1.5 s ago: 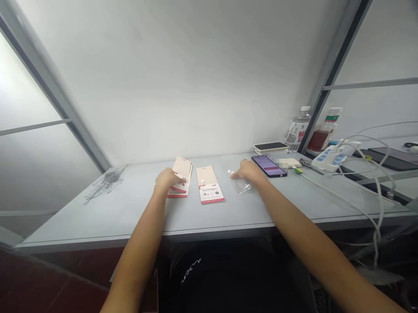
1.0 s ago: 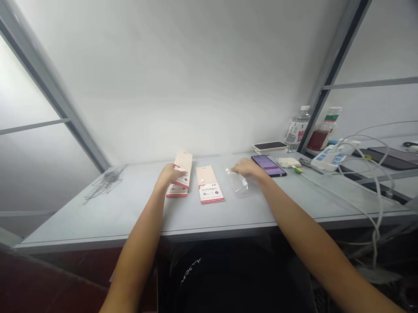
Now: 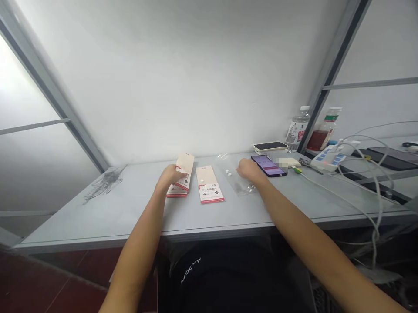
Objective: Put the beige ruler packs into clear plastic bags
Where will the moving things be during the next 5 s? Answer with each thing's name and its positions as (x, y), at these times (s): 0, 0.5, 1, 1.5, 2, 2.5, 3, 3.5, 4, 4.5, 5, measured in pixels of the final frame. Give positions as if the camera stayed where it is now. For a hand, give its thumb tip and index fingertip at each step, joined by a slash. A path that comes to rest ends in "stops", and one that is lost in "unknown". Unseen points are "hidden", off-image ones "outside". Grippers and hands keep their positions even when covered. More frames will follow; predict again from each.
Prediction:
beige ruler pack with red and white label: (184, 171) (185, 172) (186, 173) (187, 173) (188, 162) (208, 154) (194, 151) (190, 148) (215, 155) (180, 144) (196, 151)
clear plastic bag with white snap: (236, 175) (236, 175) (237, 176) (236, 174) (235, 172) (227, 162) (216, 150) (217, 163) (214, 179) (218, 172) (219, 174)
left hand: (187, 176)/(183, 174) (188, 177)/(184, 175) (189, 178)/(185, 176) (189, 179)/(185, 176) (192, 169)/(188, 167) (210, 165)/(215, 168) (201, 159)/(204, 164) (195, 155)/(202, 157) (208, 169)/(212, 160) (184, 150)/(192, 148) (199, 158)/(201, 164)
right hand: (239, 170)/(240, 171) (239, 169)/(236, 167) (230, 173)/(240, 170) unknown

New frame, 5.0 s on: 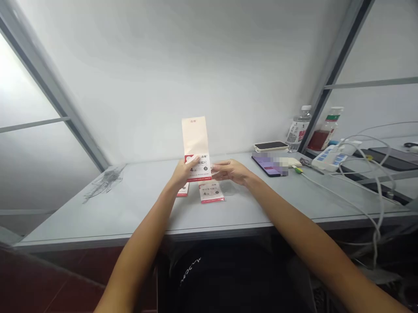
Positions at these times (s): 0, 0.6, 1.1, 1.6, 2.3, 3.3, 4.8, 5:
beige ruler pack with red and white label: (197, 150) (190, 144) (189, 144) (184, 146) (188, 148) (208, 162) hidden (206, 177)
clear plastic bag with white snap: (219, 173) (217, 170) (219, 167) (217, 169) (221, 164) (226, 163) (223, 175) (224, 177)
left hand: (199, 158)/(202, 164) (195, 155)/(196, 160) (197, 154)/(200, 158) (192, 152)/(195, 159) (197, 155)/(198, 158) (211, 170)/(209, 176) unknown
right hand: (212, 168)/(209, 168) (211, 173)/(209, 171) (212, 168)/(210, 166) (212, 164)/(209, 162) (214, 159)/(213, 157) (217, 157)/(218, 158) stops

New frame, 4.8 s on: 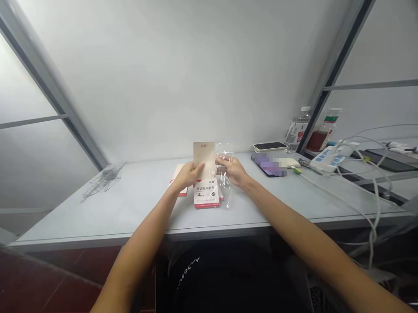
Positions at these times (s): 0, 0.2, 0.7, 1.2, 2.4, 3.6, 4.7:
beige ruler pack with red and white label: hidden (206, 177) (205, 181) (206, 183) (199, 204) (215, 165) (213, 167)
clear plastic bag with white snap: (223, 175) (224, 177) (223, 181) (223, 183) (215, 211) (221, 164) (216, 167)
right hand: (216, 158)/(214, 157) (217, 158)/(216, 157) (218, 160)/(218, 155) (217, 162)/(216, 157) (213, 175)/(214, 177) (217, 158)/(216, 160) (211, 166)/(211, 164)

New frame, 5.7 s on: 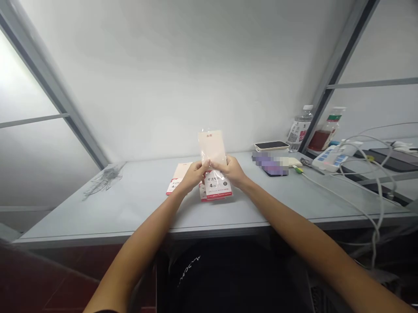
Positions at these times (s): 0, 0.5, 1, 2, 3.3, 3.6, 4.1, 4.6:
beige ruler pack with red and white label: (216, 165) (217, 166) (216, 167) (207, 182) (209, 193) stops
beige ruler pack with red and white label: (178, 177) (178, 177) (178, 177) (178, 177) (184, 178) (183, 177) (193, 152) (214, 160)
clear plastic bag with white snap: (216, 164) (217, 165) (216, 166) (207, 182) (210, 193) stops
clear plastic bag with white snap: hidden hidden hidden hidden (239, 180) (238, 179) (224, 164) (216, 179)
left hand: (211, 160)/(211, 169) (211, 162)/(209, 172) (211, 163)/(207, 173) (199, 174)/(189, 179) (195, 181)/(179, 178) (190, 182)/(174, 172) (194, 156)/(192, 157) (210, 163)/(211, 156)
right hand: (213, 163)/(212, 162) (213, 163)/(211, 162) (213, 163)/(212, 162) (212, 179)/(216, 178) (229, 178)/(239, 174) (230, 172)/(239, 173) (219, 159)/(226, 164) (216, 171)/(209, 166)

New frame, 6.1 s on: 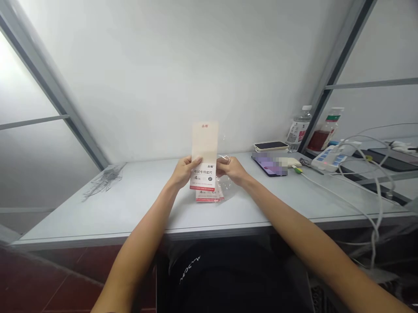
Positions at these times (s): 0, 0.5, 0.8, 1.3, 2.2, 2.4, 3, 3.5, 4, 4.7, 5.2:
beige ruler pack with red and white label: (204, 156) (197, 152) (200, 154) (208, 162) (198, 157) (199, 156) (182, 149) (180, 147) (175, 145) (185, 144) (199, 151)
clear plastic bag with white snap: (223, 171) (217, 162) (219, 167) (223, 170) (219, 171) (220, 171) (220, 169) (219, 169) (219, 167) (224, 169) (225, 167)
left hand: (201, 158)/(204, 163) (196, 153)/(197, 155) (199, 156)/(201, 159) (204, 159)/(205, 165) (196, 154)/(195, 165) (196, 154)/(193, 164) (176, 151)/(180, 160) (177, 151)/(180, 157) (173, 150)/(176, 157) (189, 150)/(188, 148) (201, 156)/(201, 153)
right hand: (212, 164)/(213, 168) (212, 164)/(209, 168) (212, 164)/(209, 167) (212, 160)/(215, 166) (215, 159)/(213, 161) (212, 163)/(216, 162) (210, 165)/(212, 164) (211, 162)/(213, 161) (211, 162)/(211, 161) (214, 160)/(213, 157) (215, 158)/(216, 158)

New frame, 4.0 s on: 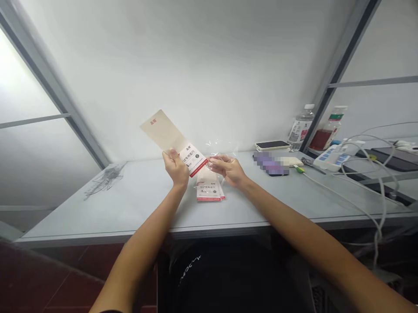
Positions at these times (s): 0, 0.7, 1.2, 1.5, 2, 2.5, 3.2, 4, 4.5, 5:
beige ruler pack with red and white label: (176, 144) (187, 143) (201, 150) (202, 157) (201, 161) (200, 166) (206, 180) (207, 184) (210, 172) (212, 169)
clear plastic bag with white snap: (220, 166) (225, 168) (227, 166) (224, 168) (224, 168) (225, 177) (224, 176) (222, 184) (225, 173) (218, 170)
left hand: (174, 149)/(177, 156) (190, 149)/(189, 147) (203, 155)/(202, 152) (206, 159)/(209, 159) (207, 162)/(211, 162) (199, 157)/(206, 154) (210, 176)/(214, 166) (207, 166)/(209, 167) (207, 159)/(207, 157) (210, 164)/(200, 169)
right hand: (212, 161)/(212, 160) (216, 159)/(215, 156) (216, 157)/(217, 157) (215, 161)/(215, 159) (215, 162)/(215, 160) (218, 163)/(214, 162) (216, 162)/(212, 151) (215, 161)/(213, 158) (218, 155)/(220, 155) (215, 159)/(213, 158)

